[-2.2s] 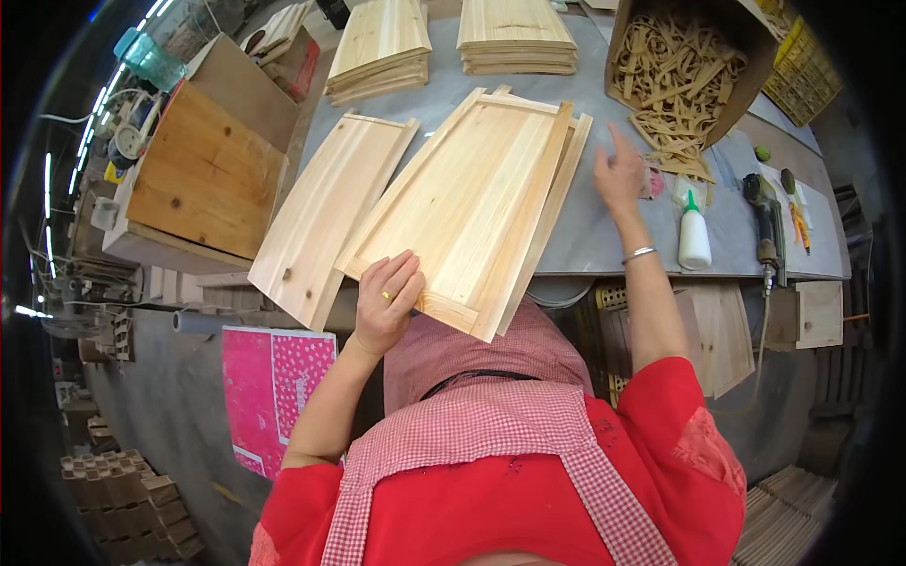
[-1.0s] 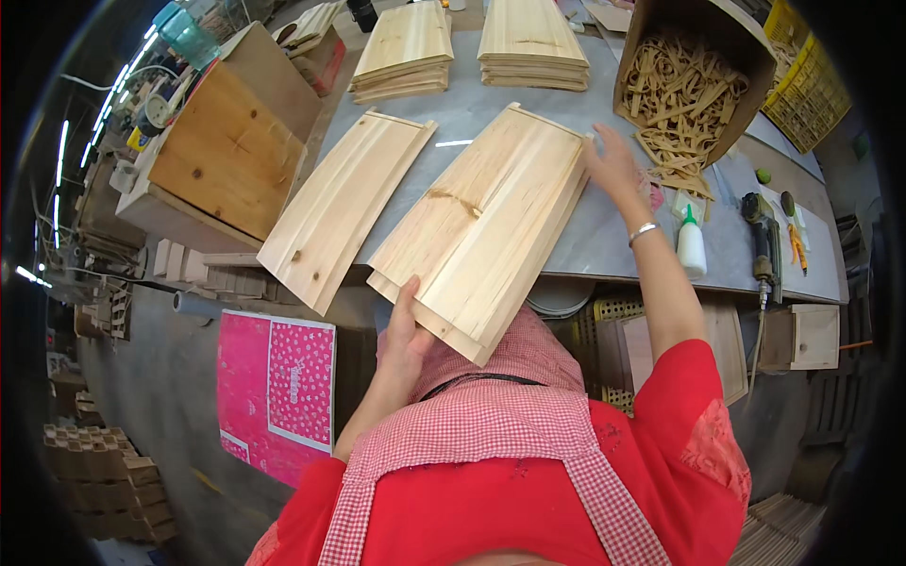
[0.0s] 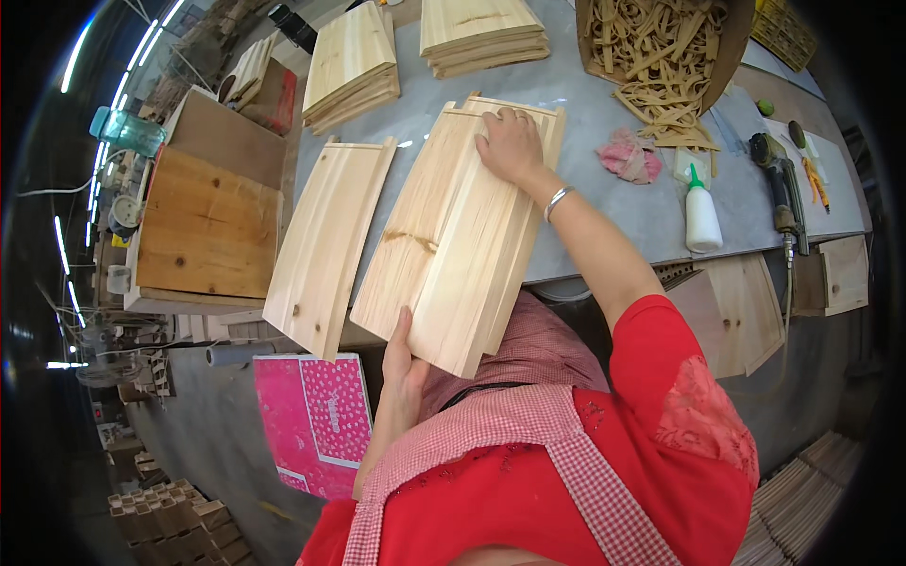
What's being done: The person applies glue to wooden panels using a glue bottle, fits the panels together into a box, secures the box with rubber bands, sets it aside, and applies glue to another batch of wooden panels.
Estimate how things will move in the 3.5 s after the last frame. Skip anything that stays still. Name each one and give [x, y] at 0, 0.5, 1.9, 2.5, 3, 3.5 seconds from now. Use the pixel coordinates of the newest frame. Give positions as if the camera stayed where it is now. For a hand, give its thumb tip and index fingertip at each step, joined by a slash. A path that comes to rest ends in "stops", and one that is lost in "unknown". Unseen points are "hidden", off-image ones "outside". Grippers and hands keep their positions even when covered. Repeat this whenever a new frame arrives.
wooden panel with brown streak: [442, 238] [440, 226] [452, 230] [489, 287] stops
cross-braced wooden panel with dark knots: [326, 241] [326, 241] [318, 235] [417, 258] [302, 250] [389, 245]
left hand: [402, 308]/[412, 304] [404, 295]/[413, 290] [286, 320]/[293, 306] [372, 354]/[380, 340] [289, 382]/[269, 357] [332, 361]/[330, 339]
right hand: [480, 138]/[489, 123] [485, 126]/[495, 114] [494, 124]/[501, 106] [458, 120]/[465, 102] [357, 97]/[369, 71] [517, 129]/[503, 99]

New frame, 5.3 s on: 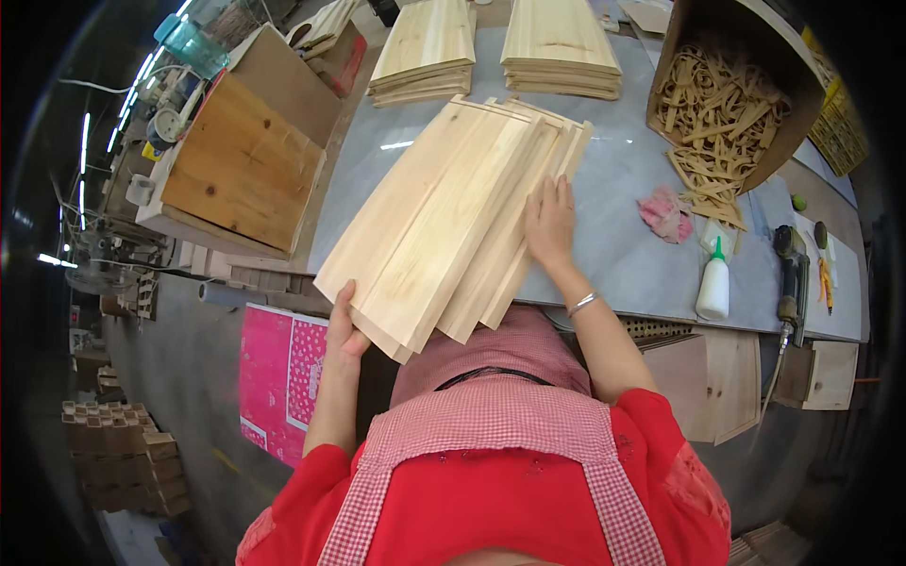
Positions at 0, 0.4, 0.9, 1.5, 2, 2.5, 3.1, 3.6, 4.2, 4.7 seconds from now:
white glue bottle with green nozzle: [713, 284] [713, 284] [713, 284] [713, 284] [713, 284] [713, 284] [713, 284] [715, 279] [711, 209] [559, 103]
cross-braced wooden panel with dark knots: [460, 269] [402, 343] hidden hidden hidden [430, 303] [439, 277] stops
pale cross-braced wooden panel: [425, 219] [423, 227] [396, 262] [402, 246] [395, 245] [397, 244] [397, 238] [410, 238] [412, 241] [404, 239]
left hand: [350, 284]/[368, 273] [364, 290]/[353, 288] [352, 322]/[359, 313] [328, 315]/[353, 290] [325, 310]/[346, 289] [316, 288]/[330, 284] [343, 252]/[324, 231] [441, 192]/[448, 171] stops
right hand: [527, 199]/[549, 173] [494, 131]/[507, 109] [462, 149]/[488, 129] [474, 144]/[501, 127] [474, 146]/[500, 128] [480, 151]/[497, 140] [477, 152]/[496, 143] [710, 274]/[736, 273] [715, 216]/[726, 219] [549, 97]/[578, 96]

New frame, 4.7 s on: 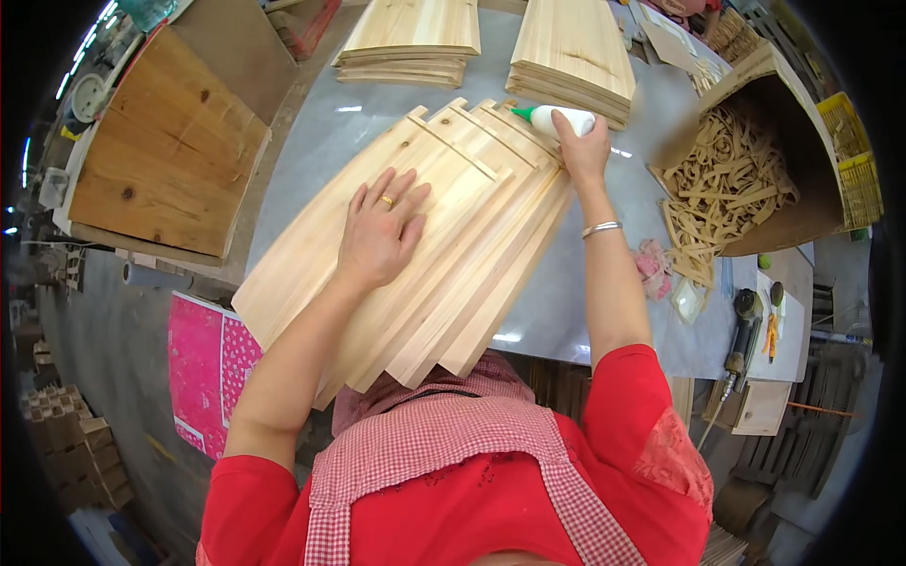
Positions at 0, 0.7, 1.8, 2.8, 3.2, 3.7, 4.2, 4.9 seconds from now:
white glue bottle with green nozzle: [562, 122] [614, 161] [609, 172] [594, 175] [469, 123] [546, 182] [573, 211] [467, 335]
left hand: [420, 219]/[426, 190] [420, 220]/[426, 189] [422, 218]/[426, 187] [423, 218]/[420, 184] [424, 217]/[412, 181] stops
right hand: [556, 115]/[584, 118] [617, 150]/[630, 162] [600, 173]/[628, 162] [585, 172]/[611, 160] [459, 124]/[496, 108] [540, 186]/[571, 168] [589, 210]/[589, 215] [467, 343]/[485, 324]

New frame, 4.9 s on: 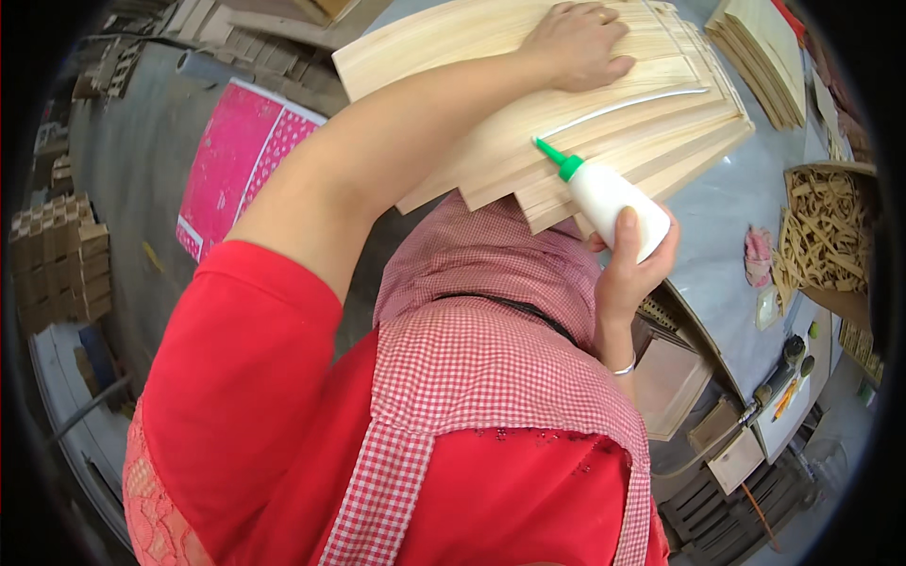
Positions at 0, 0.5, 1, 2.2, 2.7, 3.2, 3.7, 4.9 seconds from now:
white glue bottle with green nozzle: [614, 205] [514, 227] [712, 197] [639, 217] [563, 240] [742, 190] [744, 168] [681, 238]
left hand: [624, 62]/[612, 34] [630, 61]/[615, 37] [606, 62]/[613, 30] [611, 57]/[611, 27] [613, 55]/[612, 26] [601, 55]/[607, 26] [598, 57]/[605, 28] [599, 49]/[608, 21]
right hand: [628, 208]/[643, 202] [513, 240]/[550, 209] [725, 212]/[721, 206] [653, 220]/[661, 217] [567, 249]/[594, 225] [757, 205]/[747, 203] [759, 174]/[751, 184] [695, 243]/[695, 242]

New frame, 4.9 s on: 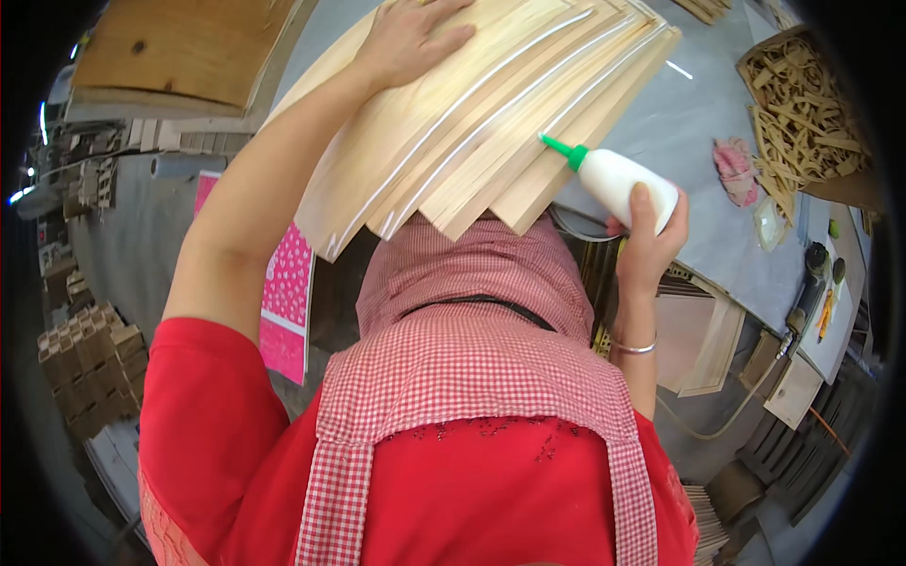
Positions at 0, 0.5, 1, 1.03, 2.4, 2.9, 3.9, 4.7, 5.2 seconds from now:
white glue bottle with green nozzle: [624, 185] [562, 244] [650, 228] [657, 220] [729, 86] [671, 202] [744, 92] [747, 251] [758, 269]
wooden panel with brown streak: [503, 167] [503, 167] [503, 167] [503, 167] [519, 109] [490, 140] [516, 110] [532, 99] [470, 74]
plain tapered wooden panel: [573, 149] [573, 149] [573, 149] [573, 149] [603, 108] [571, 144] [602, 111] [615, 116] [569, 124]
cross-braced wooden panel with dark knots: [446, 156] [446, 156] [446, 156] [446, 156] [455, 107] [427, 132] [450, 111] [465, 89] [468, 118]
pale cross-braced wooden panel: [396, 113] [396, 113] [396, 113] [396, 113] [392, 82] [372, 89] [391, 77] [390, 69] [394, 84]
left hand: [463, 31]/outside [467, 30]/[463, 0] [252, 206]/[263, 202] [278, 212]/[293, 201] [401, 178]/[459, 171] [399, 165]/[473, 158] [403, 173]/[465, 169] [410, 170]/[459, 162] [300, 184]/[340, 158]
right hand: [640, 186]/[646, 183] [569, 251]/[588, 231] [681, 245]/[672, 214] [690, 237]/[680, 210] [746, 83]/[744, 97] [691, 201]/[698, 194] [759, 95]/[755, 106] [747, 260]/[757, 272] [755, 264]/[766, 277]

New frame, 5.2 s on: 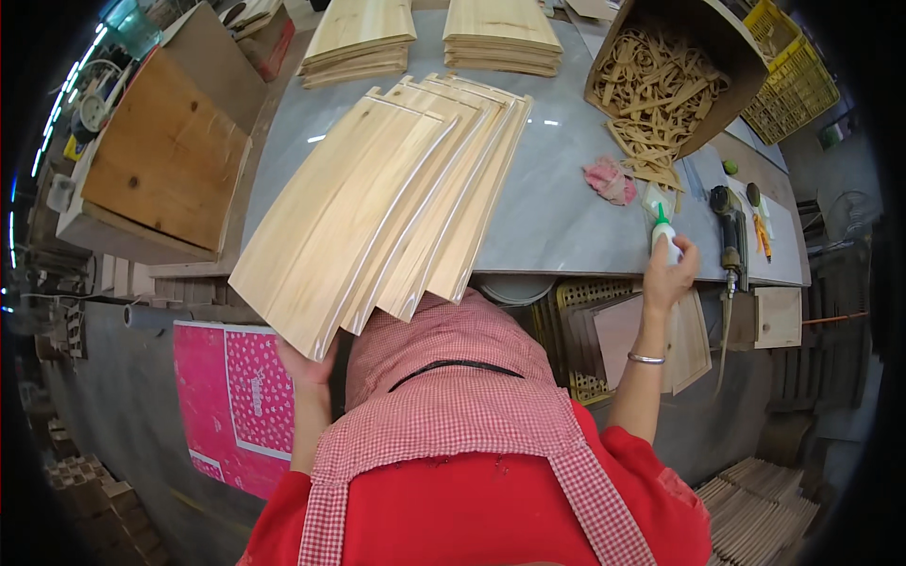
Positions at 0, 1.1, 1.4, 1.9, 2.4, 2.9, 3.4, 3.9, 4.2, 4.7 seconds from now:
wooden panel with brown streak: [439, 219] [439, 219] [439, 219] [439, 219] [350, 196] [297, 185] [297, 185] [297, 185] [297, 185] hidden
plain tapered wooden panel: [478, 212] [478, 212] [478, 212] [478, 212] [478, 212] [435, 183] [470, 209] [472, 203] [480, 202] [493, 202]
cross-braced wooden panel with dark knots: [396, 233] [375, 67] outside [511, 28] stops
pale cross-braced wooden panel: [333, 219] [161, 229] [191, 216] [231, 198] [188, 246] [209, 230] [302, 212] [332, 184] [361, 183] [366, 185]
left hand: [277, 313]/[305, 287] [172, 359]/[173, 315] [185, 345]/[197, 285] [204, 329]/[223, 278] [192, 377]/[197, 328] [208, 376]/[217, 326] [304, 317]/[286, 283] [352, 282]/[339, 267] [380, 292]/[372, 280] [365, 299]/[349, 279]
right hand: [658, 238]/[672, 241] [490, 60]/[475, 49] [552, 7]/outside [442, 146]/[449, 105] [306, 288]/[293, 263] [411, 272]/[391, 231] [475, 307]/[438, 275] [471, 303]/[433, 278] unknown

